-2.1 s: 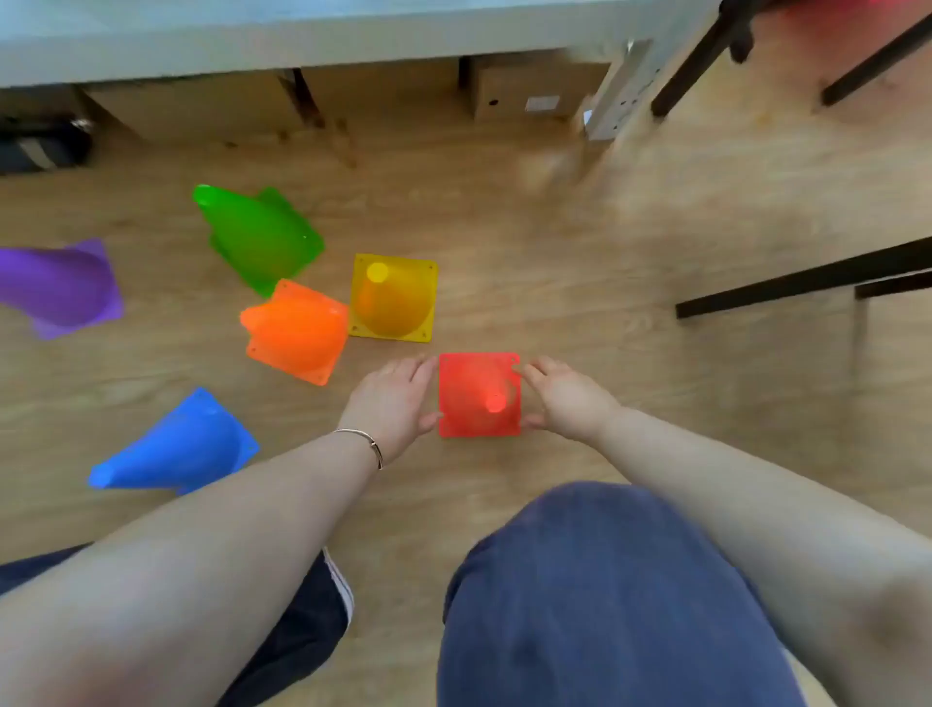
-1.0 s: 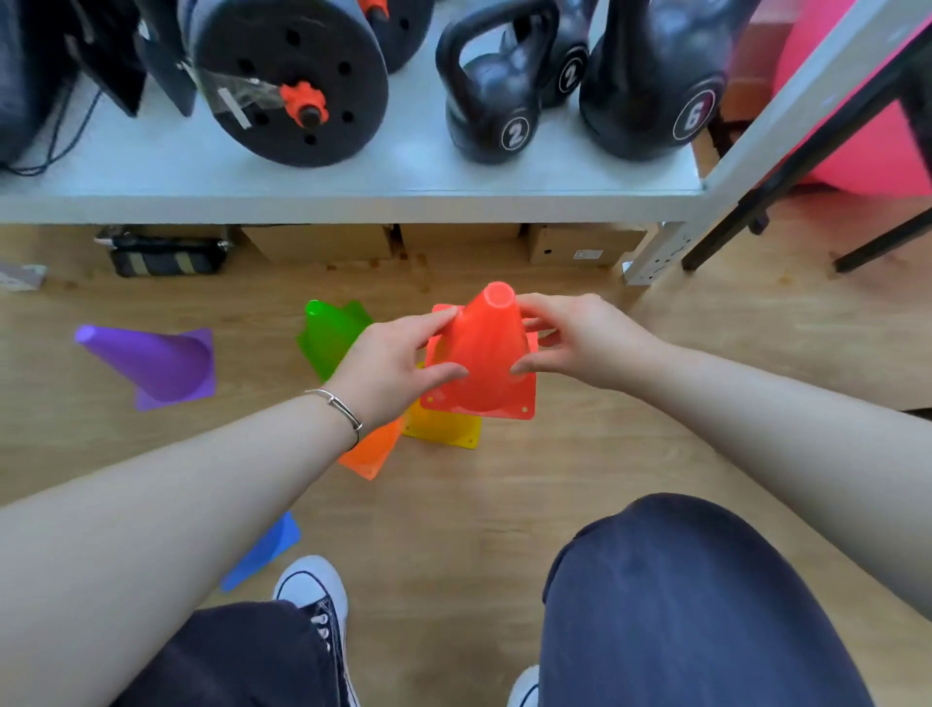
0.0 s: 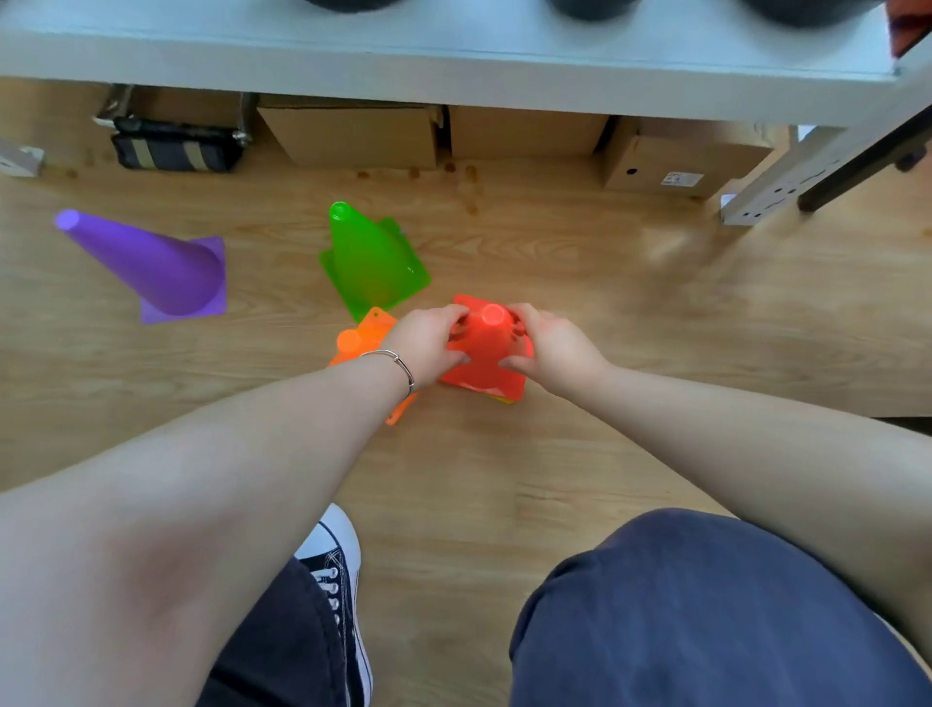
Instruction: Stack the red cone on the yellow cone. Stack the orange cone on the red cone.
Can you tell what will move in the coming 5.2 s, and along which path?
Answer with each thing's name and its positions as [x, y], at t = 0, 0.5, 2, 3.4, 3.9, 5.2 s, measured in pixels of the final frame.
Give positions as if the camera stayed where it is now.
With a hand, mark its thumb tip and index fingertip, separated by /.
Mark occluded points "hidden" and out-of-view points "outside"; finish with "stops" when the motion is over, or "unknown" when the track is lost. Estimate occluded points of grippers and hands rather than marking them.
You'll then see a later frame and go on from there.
red cone: [488, 346] [522, 315] [502, 300] [502, 300] [502, 300] hidden
orange cone: [366, 341] [366, 341] [366, 341] [379, 369] [352, 318] [508, 298]
left hand: [466, 363]/[465, 318] [503, 331]/[493, 285] [430, 272]/[414, 197] [361, 389]/[332, 363] [325, 339]/[298, 300] [489, 304]/[487, 263]
right hand: [500, 369]/[511, 314] [534, 336]/[537, 279] [555, 227]/[544, 149] [389, 359]/[365, 322] [357, 322]/[347, 272] [520, 306]/[535, 264]

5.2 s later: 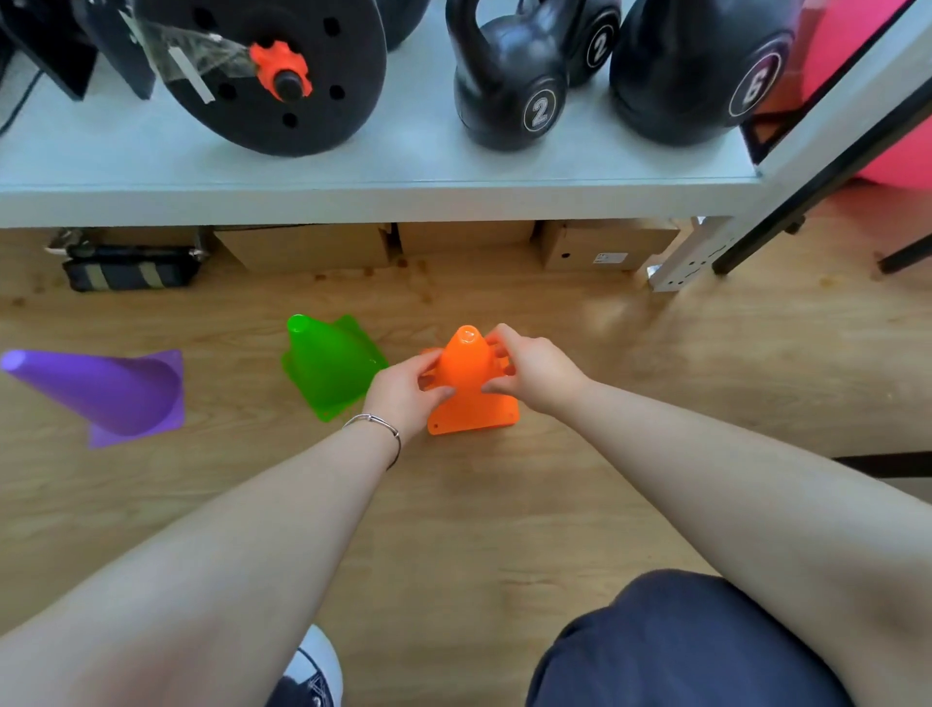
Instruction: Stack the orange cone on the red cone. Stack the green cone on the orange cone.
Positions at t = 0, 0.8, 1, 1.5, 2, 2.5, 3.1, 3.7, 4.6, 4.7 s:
green cone: [329, 363] [329, 363] [329, 363] [329, 363] [329, 363] [329, 363] [316, 339] [432, 296] [471, 385] [472, 386]
left hand: [451, 393]/[444, 354] [461, 400]/[444, 360] [461, 400]/[445, 360] [405, 362]/[391, 302] [286, 363]/[233, 301] [320, 389]/[287, 376] [306, 370]/[270, 335] [412, 325]/[387, 275] [454, 410]/[440, 362] [456, 409]/[440, 363]
right hand: [480, 393]/[490, 350] [486, 401]/[484, 345] [486, 400]/[483, 345] [512, 327]/[500, 278] [377, 315]/[359, 260] [368, 360]/[344, 318] [342, 357]/[331, 297] [461, 326]/[459, 255] [487, 409]/[499, 359] [488, 409]/[500, 361]

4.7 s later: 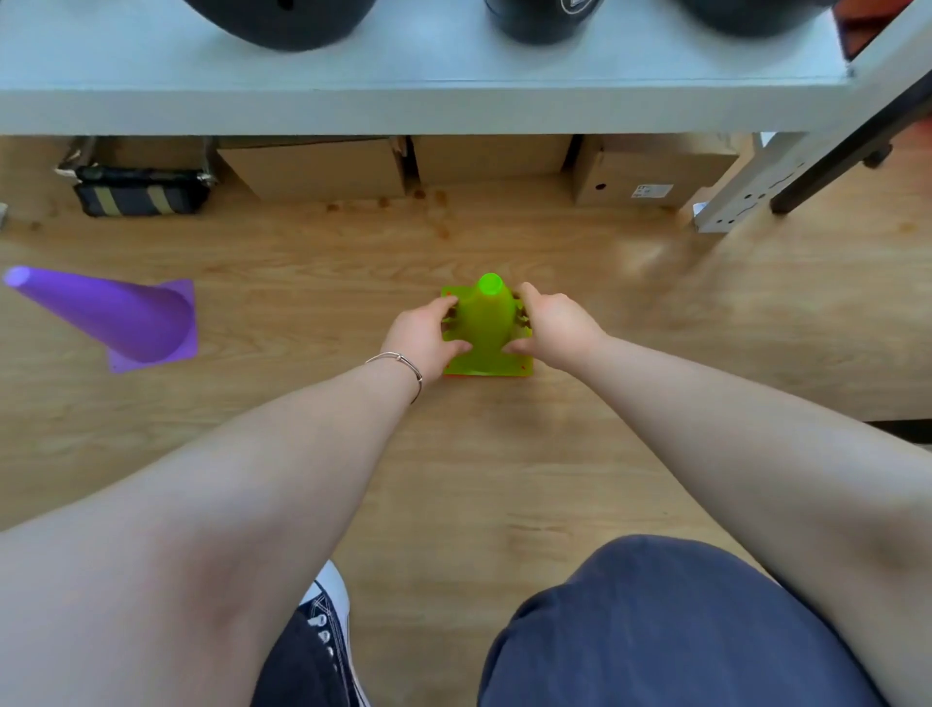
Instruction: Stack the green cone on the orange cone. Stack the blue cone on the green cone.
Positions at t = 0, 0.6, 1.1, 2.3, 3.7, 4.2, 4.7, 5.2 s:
blue cone: hidden hidden hidden [227, 515] [420, 200] [489, 313] [488, 325] [486, 326]
left hand: [469, 351]/[455, 302] [454, 342]/[442, 292] [312, 269]/[275, 217] [203, 558]/[175, 519] [380, 233]/[371, 164] [463, 337]/[455, 289] [467, 346]/[454, 304] [461, 334]/[451, 291]
right hand: [503, 351]/[519, 301] [527, 331]/[519, 278] [415, 222]/[394, 152] [253, 517]/[236, 468] [453, 230]/[450, 141] [512, 337]/[518, 274] [509, 349]/[512, 293] [508, 344]/[512, 292]

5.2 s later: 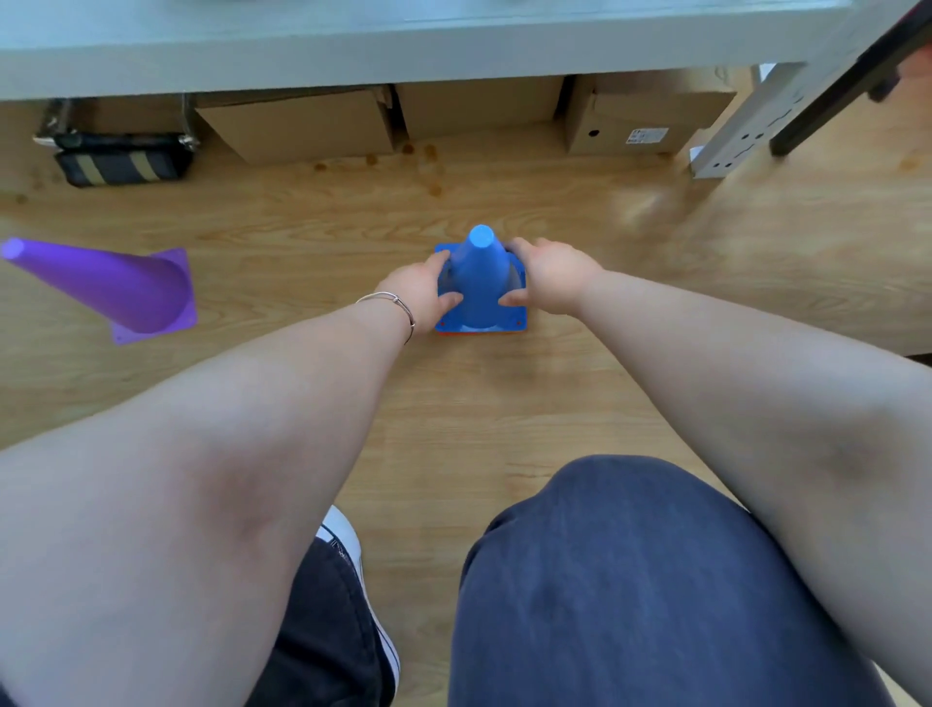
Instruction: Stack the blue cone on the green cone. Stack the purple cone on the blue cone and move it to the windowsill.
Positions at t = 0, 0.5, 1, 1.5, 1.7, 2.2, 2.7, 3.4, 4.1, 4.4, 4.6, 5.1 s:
purple cone: [125, 289] [125, 289] [125, 289] [125, 289] [125, 289] [126, 282] [191, 247] [305, 96] [499, 217] [486, 262] [483, 278] [480, 282]
left hand: [455, 291]/[444, 249] [365, 171]/[318, 92] [175, 215]/[99, 142] [86, 346]/outside [84, 331]/[9, 290] [114, 310]/[90, 287] [183, 273]/[155, 231] [291, 142]/[244, 64] [477, 246]/[468, 174] [464, 284]/[461, 226] [458, 296]/[460, 244] [454, 297]/[454, 247]
right hand: [502, 300]/[506, 247] [491, 156]/[495, 51] [327, 191]/[313, 99] [190, 270]/[148, 207] [152, 275]/[114, 218] [144, 298]/[147, 261] [200, 259]/[200, 216] [322, 110]/[314, 18] [517, 239]/[519, 174] [500, 281]/[503, 222] [497, 296]/[500, 239] [496, 307]/[500, 247]

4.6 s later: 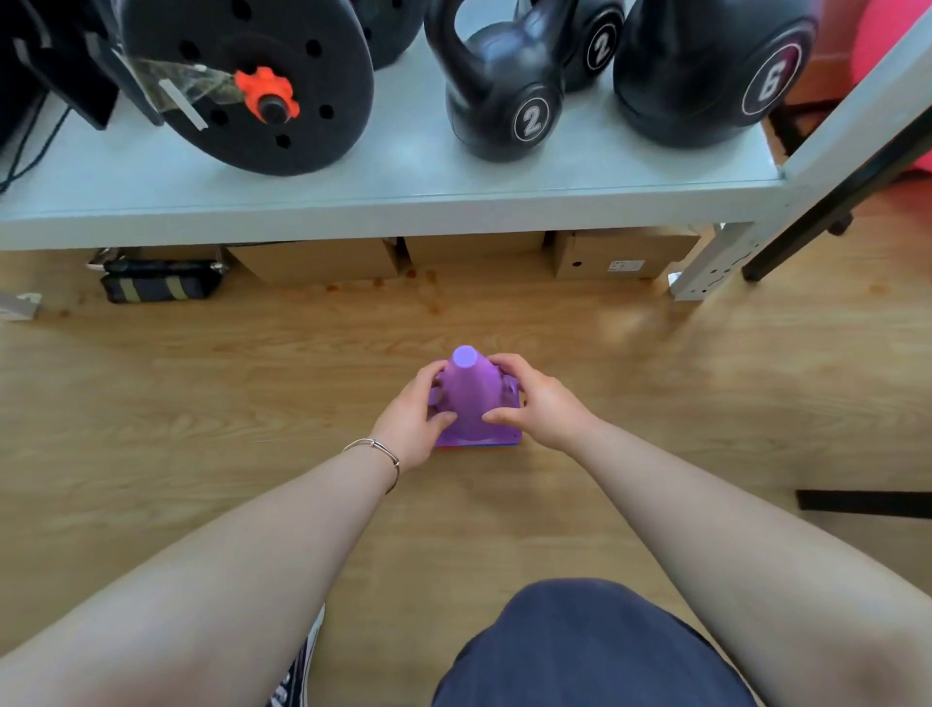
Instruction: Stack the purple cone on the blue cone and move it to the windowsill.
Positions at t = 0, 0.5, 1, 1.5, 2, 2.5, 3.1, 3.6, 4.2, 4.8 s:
purple cone: [472, 399] [470, 399] [470, 396] [470, 366] outside hidden hidden hidden hidden hidden
left hand: [448, 416]/[451, 366] [445, 415]/[447, 367] [437, 429]/[425, 379] [454, 420]/[449, 368] [352, 336]/[333, 196] unknown
right hand: [485, 418]/[489, 362] [485, 426]/[490, 367] [501, 434]/[525, 380] [464, 427]/[509, 366] [420, 400]/[527, 270] unknown

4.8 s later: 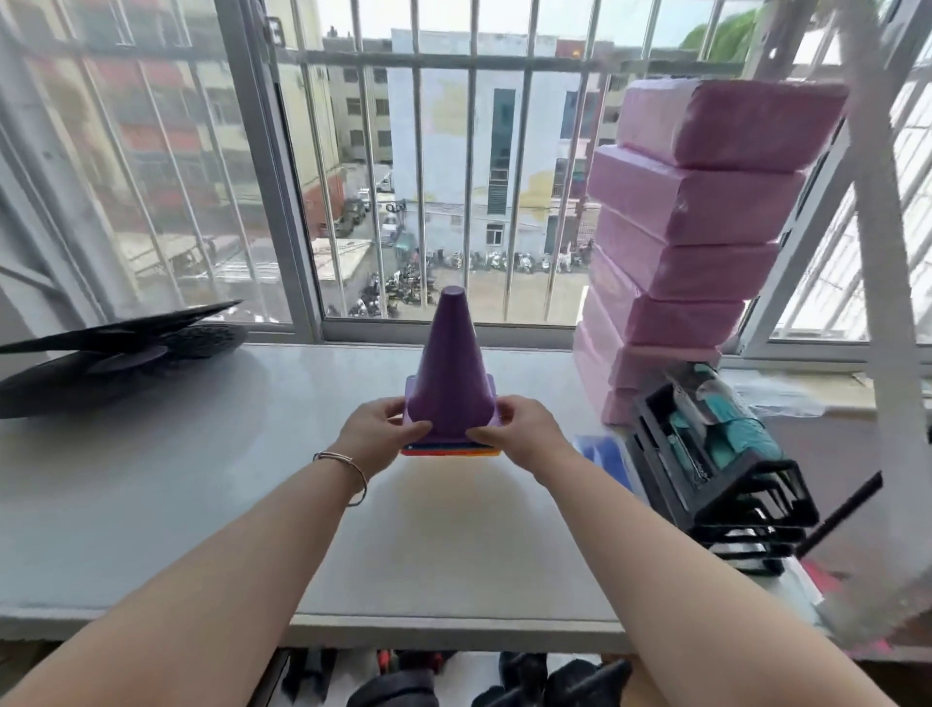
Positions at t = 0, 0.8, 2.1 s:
purple cone: [451, 376] [449, 342] [448, 336]
left hand: [430, 430]/[431, 412] [430, 384]/[427, 380] [428, 372]/[415, 358]
right hand: [468, 433]/[483, 424] [456, 386]/[468, 382] [461, 380]/[482, 367]

